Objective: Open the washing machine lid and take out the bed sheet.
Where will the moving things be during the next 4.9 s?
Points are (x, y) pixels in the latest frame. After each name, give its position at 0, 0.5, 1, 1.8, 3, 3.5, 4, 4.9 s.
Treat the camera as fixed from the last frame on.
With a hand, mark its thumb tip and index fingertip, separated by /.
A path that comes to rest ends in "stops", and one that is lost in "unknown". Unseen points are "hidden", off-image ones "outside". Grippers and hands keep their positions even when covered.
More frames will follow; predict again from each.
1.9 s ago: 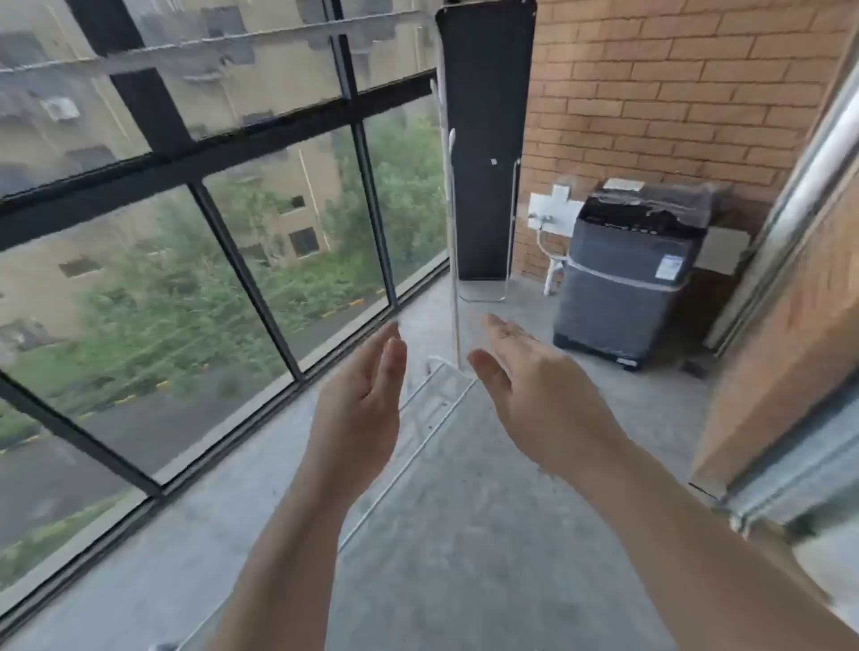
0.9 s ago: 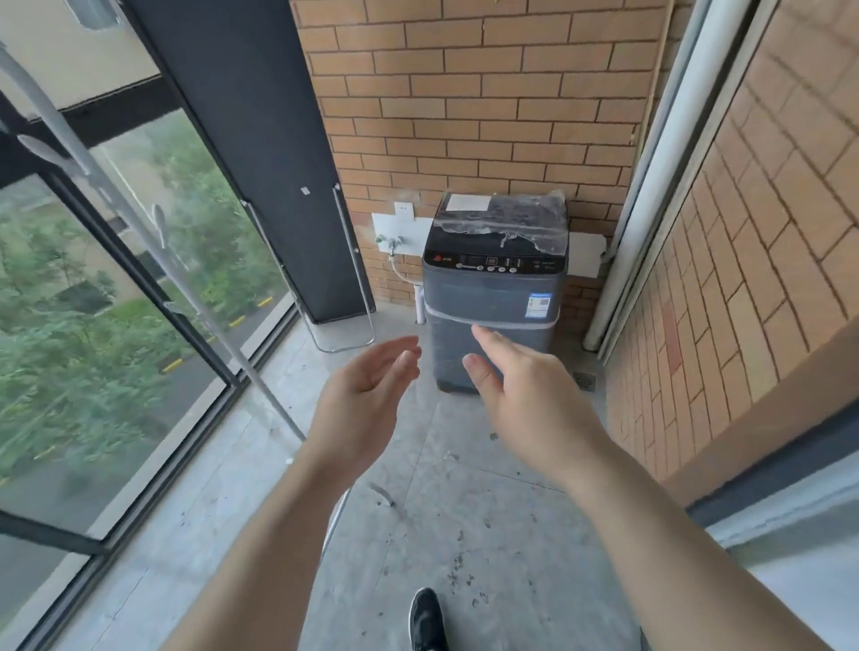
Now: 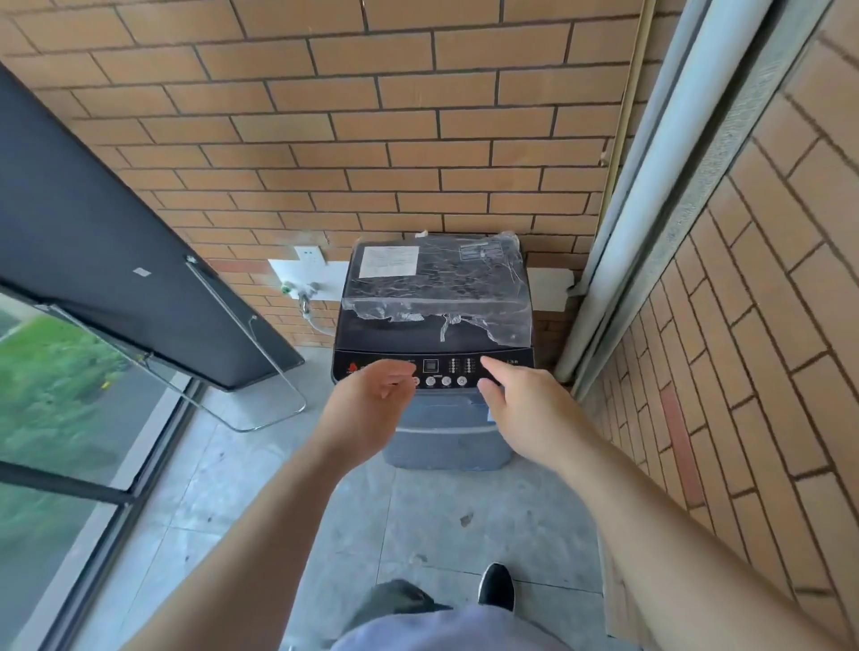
dark translucent washing machine lid: (435, 294) (435, 294) (432, 290) (430, 263) (432, 195) (432, 188) stops
left hand: (407, 382)/(413, 367) (403, 330)/(408, 325) (411, 344)/(415, 323) (397, 282)/(407, 259) (382, 168)/(375, 121) (387, 168)/(380, 110) (394, 190)/(392, 153) (396, 341)/(395, 351)
right hand: (485, 375)/(484, 351) (440, 318)/(444, 320) (440, 315)/(443, 322) (453, 290)/(456, 281) (460, 196)/(453, 150) (453, 220)/(450, 187) (459, 230)/(454, 204) (457, 341)/(453, 345)

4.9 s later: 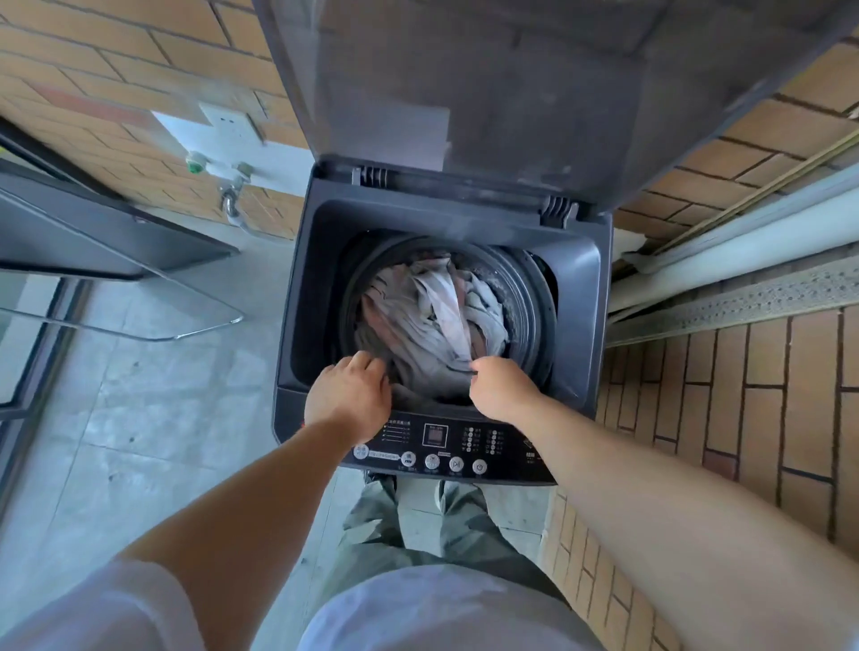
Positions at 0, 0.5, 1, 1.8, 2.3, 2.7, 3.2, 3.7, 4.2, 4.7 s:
white leaf-print bed sheet: (432, 325) (429, 323) (432, 326) (493, 337) (468, 336) (462, 349) (450, 326) (444, 336) (421, 334) (416, 337)
left hand: (384, 374)/(378, 379) (378, 381)/(374, 386) (380, 382)/(376, 387) (536, 281)/(504, 283) (510, 190)/(527, 171) (547, 150)/(559, 182) (569, 234)/(541, 180) (526, 55)/(516, 110) (488, 160)/(478, 180) (544, 195)/(487, 115)
right hand: (479, 382)/(468, 372) (451, 335)/(448, 351) (483, 330)/(487, 301) (589, 228)/(580, 221) (569, 259)/(556, 283) (524, 305)/(584, 329) (621, 166)/(570, 189) (507, 296)/(534, 325) (527, 238)/(541, 272) (534, 194)/(528, 231)

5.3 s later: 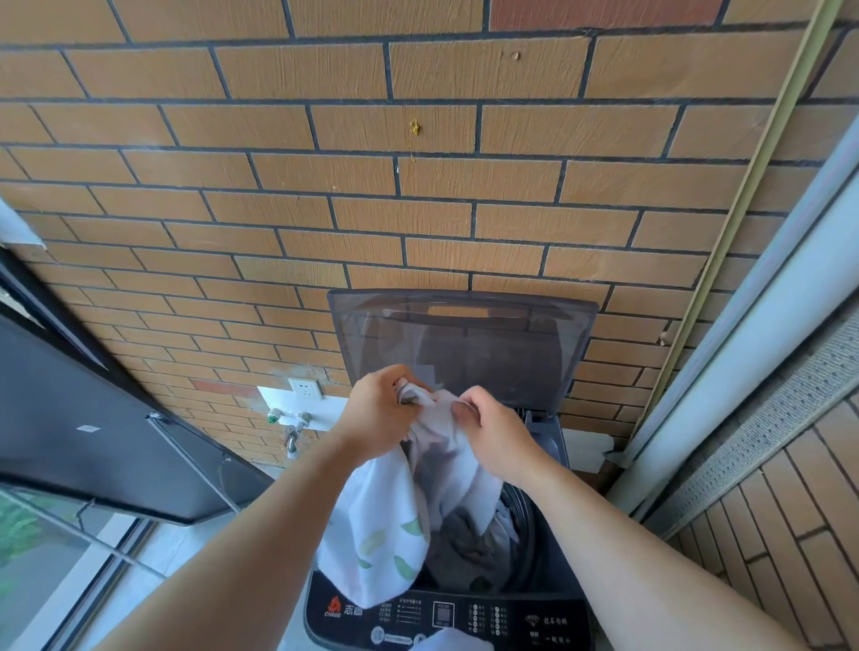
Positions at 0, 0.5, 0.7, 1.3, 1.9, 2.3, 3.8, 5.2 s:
left hand: (409, 408)/(416, 401) (442, 421)/(425, 393) (427, 393)/(402, 412) (464, 453)/(456, 398) (445, 409)/(432, 408) (452, 414)/(442, 419) (455, 463)/(437, 421) (428, 404)/(410, 412)
right hand: (455, 400)/(462, 420) (454, 420)/(473, 439) (447, 421)/(468, 432) (470, 422)/(480, 435) (480, 429)/(509, 454) (464, 442)/(484, 457) (489, 427)/(506, 451) (461, 444)/(467, 457)

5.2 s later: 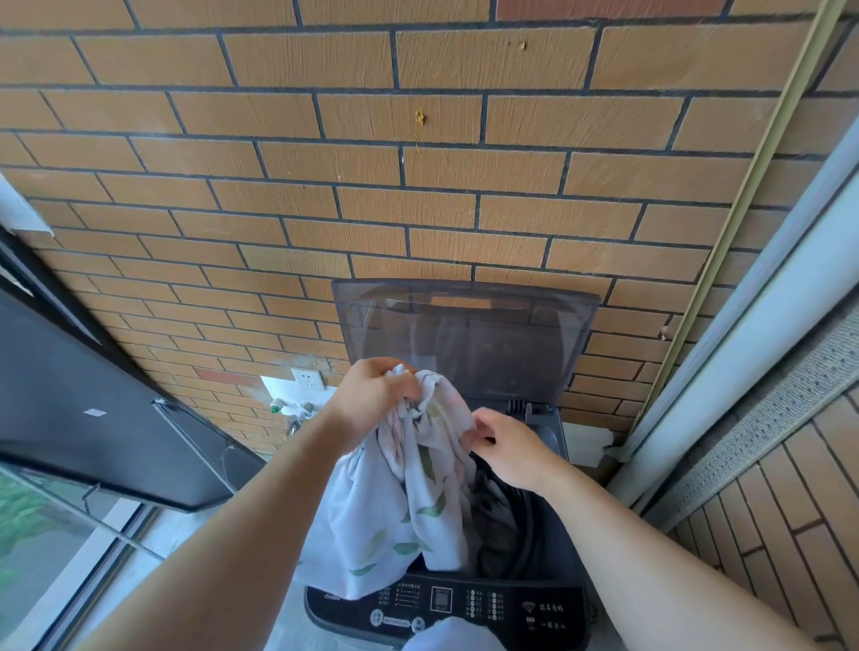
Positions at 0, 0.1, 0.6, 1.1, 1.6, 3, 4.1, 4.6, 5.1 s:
white leaf-print bed sheet: (403, 486) (405, 486) (404, 490) (407, 482) (408, 468) (422, 469) (429, 461) (428, 479) (418, 484)
left hand: (429, 390)/(412, 398) (445, 392)/(396, 397) (397, 389)/(412, 389) (458, 408)/(423, 396) (395, 364)/(407, 322) (421, 381)/(446, 355) (407, 369)/(432, 339) (466, 392)/(426, 385) (403, 373)/(408, 378)
right hand: (462, 431)/(467, 444) (469, 410)/(471, 423) (449, 423)/(456, 434) (463, 358)/(450, 368) (464, 400)/(478, 423) (456, 338)/(458, 353) (468, 346)/(483, 372) (456, 380)/(456, 399) (483, 407)/(505, 433)

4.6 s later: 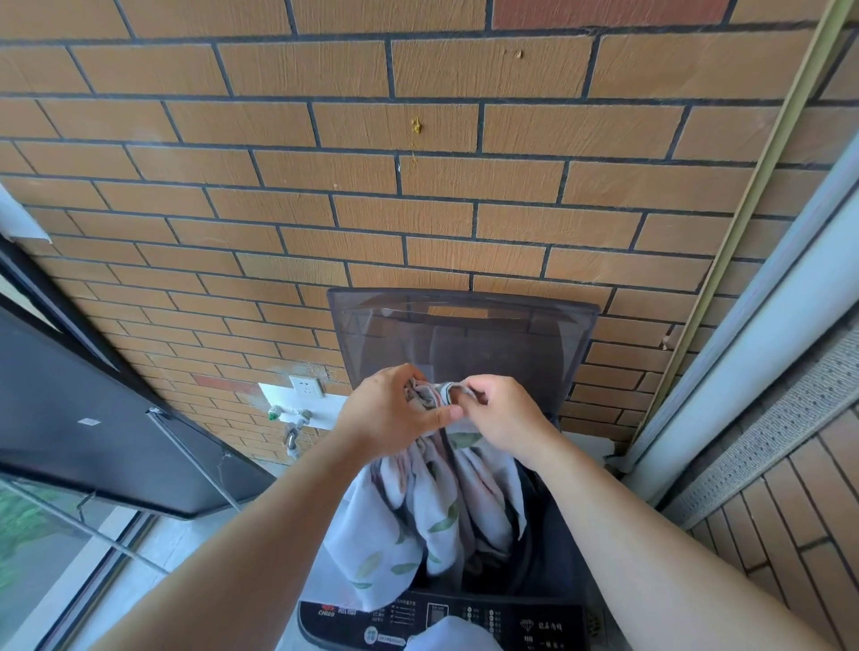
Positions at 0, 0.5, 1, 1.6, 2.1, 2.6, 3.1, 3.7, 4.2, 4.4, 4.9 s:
white leaf-print bed sheet: (421, 497) (412, 501) (422, 507) (422, 505) (420, 505) (414, 503) (419, 500) (413, 515) (412, 509) stops
left hand: (461, 406)/(421, 398) (397, 386)/(403, 391) (435, 395)/(429, 405) (399, 398)/(435, 399) (445, 421)/(413, 426) (409, 403)/(434, 408) (428, 398)/(406, 422) (449, 423)/(429, 420) (415, 405)/(432, 398) (421, 404)/(429, 417) (412, 402)/(430, 388)
right hand: (452, 393)/(452, 413) (480, 420)/(502, 447) (448, 397)/(481, 427) (508, 424)/(493, 429) (462, 386)/(454, 386) (491, 431)/(464, 409) (507, 390)/(496, 393) (473, 430)/(446, 401) (502, 457)/(498, 464) (487, 416)/(479, 421) (471, 408)/(460, 402)

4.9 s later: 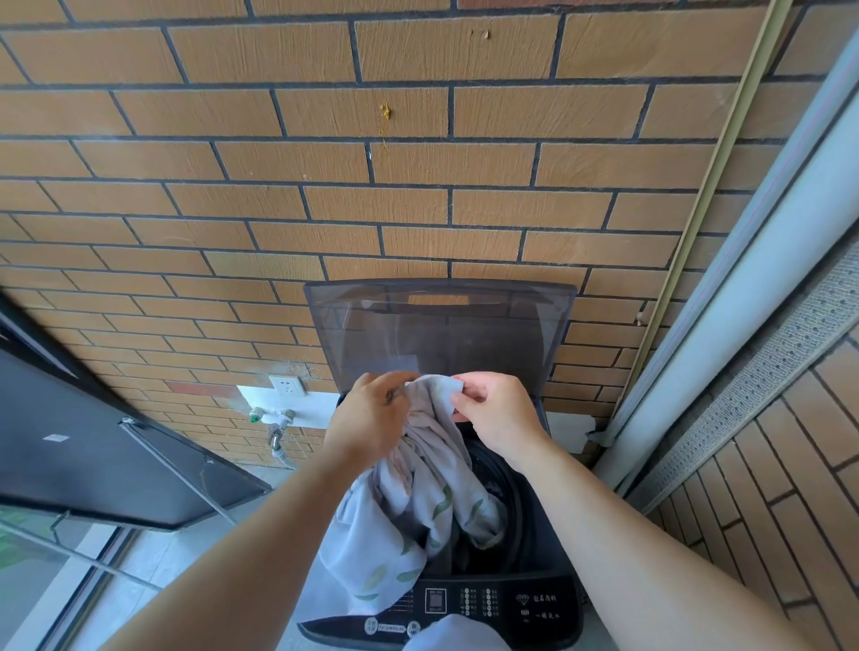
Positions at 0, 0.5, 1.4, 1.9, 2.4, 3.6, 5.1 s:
white leaf-print bed sheet: (407, 494) (408, 493) (414, 432) (423, 422) (397, 411) hidden hidden
left hand: (398, 392)/(416, 377) (441, 396)/(420, 408) (392, 296)/(405, 297) (390, 230)/(401, 238) outside unknown
right hand: (458, 394)/(447, 389) (449, 399)/(441, 393) (448, 284)/(439, 293) (436, 275)/(436, 298) (359, 305)/(339, 151) unknown

